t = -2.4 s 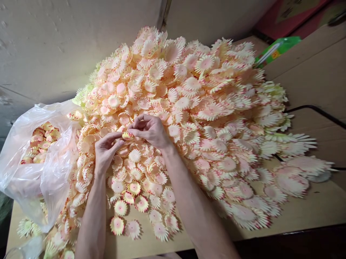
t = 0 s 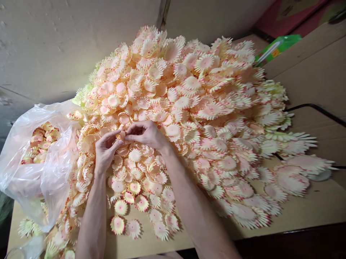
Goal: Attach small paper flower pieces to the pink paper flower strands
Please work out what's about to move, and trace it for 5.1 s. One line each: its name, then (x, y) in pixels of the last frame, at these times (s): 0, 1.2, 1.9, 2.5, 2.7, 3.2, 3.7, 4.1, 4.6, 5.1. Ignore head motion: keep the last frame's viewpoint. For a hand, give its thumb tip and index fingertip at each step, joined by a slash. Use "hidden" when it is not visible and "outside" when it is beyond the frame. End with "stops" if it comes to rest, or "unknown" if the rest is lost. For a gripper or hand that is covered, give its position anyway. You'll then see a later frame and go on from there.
small stack of red-tipped paper flower pieces: (122, 135) (123, 134) (124, 136) (123, 132) (121, 132) (118, 138) (111, 132) (120, 135) stops
left hand: (123, 142)/(119, 132) (126, 144)/(120, 133) (126, 145)/(120, 134) (126, 142)/(121, 135) (122, 138)/(118, 133) (113, 136)/(112, 133) (112, 138)/(106, 127) (121, 143)/(115, 135) (122, 144)/(117, 136) (123, 144)/(118, 135)
right hand: (124, 141)/(126, 135) (126, 138)/(127, 138) (126, 138)/(127, 133) (127, 136)/(132, 138) (127, 137)/(136, 139) (134, 144)/(145, 142) (138, 124)/(137, 123) (126, 141)/(128, 134) (125, 144)/(127, 137) (126, 145)/(127, 136)

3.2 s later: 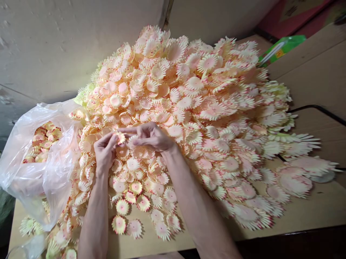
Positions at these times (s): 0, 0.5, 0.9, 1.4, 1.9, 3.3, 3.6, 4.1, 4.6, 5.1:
small stack of red-tipped paper flower pieces: (120, 137) (113, 132) (122, 135) (123, 135) (124, 136) (122, 135) (122, 135) (124, 133) (124, 132) (121, 131)
left hand: (115, 136)/(114, 133) (114, 137)/(108, 127) (122, 143)/(117, 135) (124, 143)/(119, 135) (125, 144)/(120, 135) (117, 135)/(115, 134) (120, 138)/(118, 133) (124, 137)/(121, 133) (125, 138)/(123, 133) (122, 136)/(118, 131)
right hand: (136, 144)/(148, 142) (141, 124)/(139, 123) (128, 141)/(130, 134) (127, 144)/(129, 137) (128, 144)/(129, 136) (133, 135)/(129, 137) (124, 141)/(129, 136) (127, 136)/(130, 136) (128, 134)/(130, 138) (128, 130)/(132, 127)

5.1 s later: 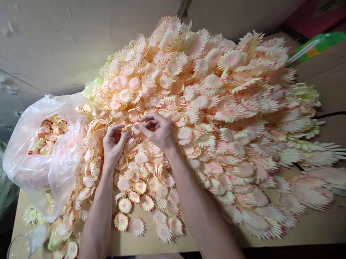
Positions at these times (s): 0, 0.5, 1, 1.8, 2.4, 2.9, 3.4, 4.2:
small stack of red-tipped paper flower pieces: (128, 128) (129, 129) (125, 131) (130, 131) stops
left hand: (129, 133)/(125, 128) (129, 133)/(128, 128) (125, 132)/(121, 126) (127, 136)/(126, 127) (135, 142)/(130, 129) (135, 141)/(131, 128) (135, 141)/(132, 129) (133, 138)/(131, 129)
right hand: (135, 127)/(140, 124) (133, 128)/(137, 133) (142, 122)/(149, 116) (139, 136)/(135, 128) stops

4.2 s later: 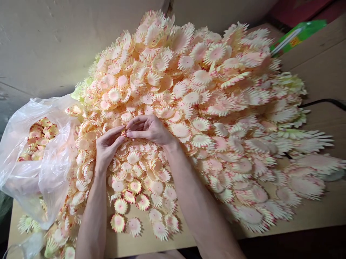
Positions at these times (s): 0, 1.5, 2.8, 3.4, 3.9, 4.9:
left hand: (125, 138)/(123, 129) (123, 136)/(121, 131) (124, 135)/(123, 128) (120, 134)/(119, 128) (117, 133)/(112, 127) (125, 139)/(120, 127)
right hand: (128, 137)/(127, 130) (128, 135)/(128, 132) (130, 125)/(130, 130) (139, 118)/(136, 123) (137, 117)/(144, 113) (124, 137)/(126, 131)

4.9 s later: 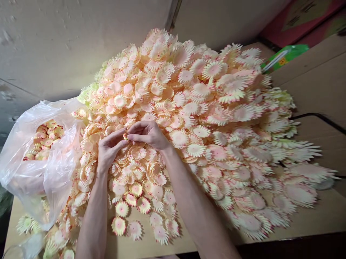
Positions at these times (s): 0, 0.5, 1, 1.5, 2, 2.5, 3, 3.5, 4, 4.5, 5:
left hand: (129, 143)/(124, 131) (127, 142)/(125, 132) (129, 142)/(125, 132) (127, 142)/(125, 132) (127, 141)/(124, 132) (121, 136)/(120, 133) (126, 140)/(121, 136) (126, 138)/(121, 135) (126, 138)/(121, 135) (116, 136)/(117, 132) (126, 140)/(120, 128)
right hand: (128, 140)/(130, 135) (129, 138)/(129, 133) (129, 138)/(130, 133) (130, 141)/(131, 134) (130, 141)/(131, 135) (133, 134)/(135, 133) (128, 140)/(128, 136) (127, 136)/(131, 136) (142, 116)/(150, 118) (127, 141)/(130, 135) (128, 141)/(127, 137)

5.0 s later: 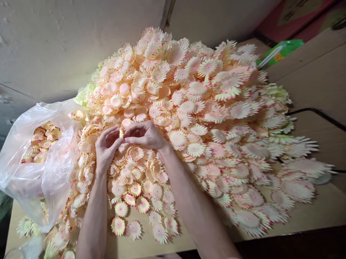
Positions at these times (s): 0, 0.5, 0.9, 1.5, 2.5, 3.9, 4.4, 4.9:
left hand: (123, 140)/(117, 128) (125, 142)/(121, 133) (126, 142)/(122, 134) (123, 139)/(119, 131) (123, 137)/(119, 136) (124, 140)/(120, 137) (124, 139)/(121, 135) (128, 142)/(122, 129)
right hand: (126, 141)/(124, 137) (128, 139)/(127, 133) (127, 140)/(127, 133) (127, 136)/(129, 131) (127, 138)/(128, 133) stops

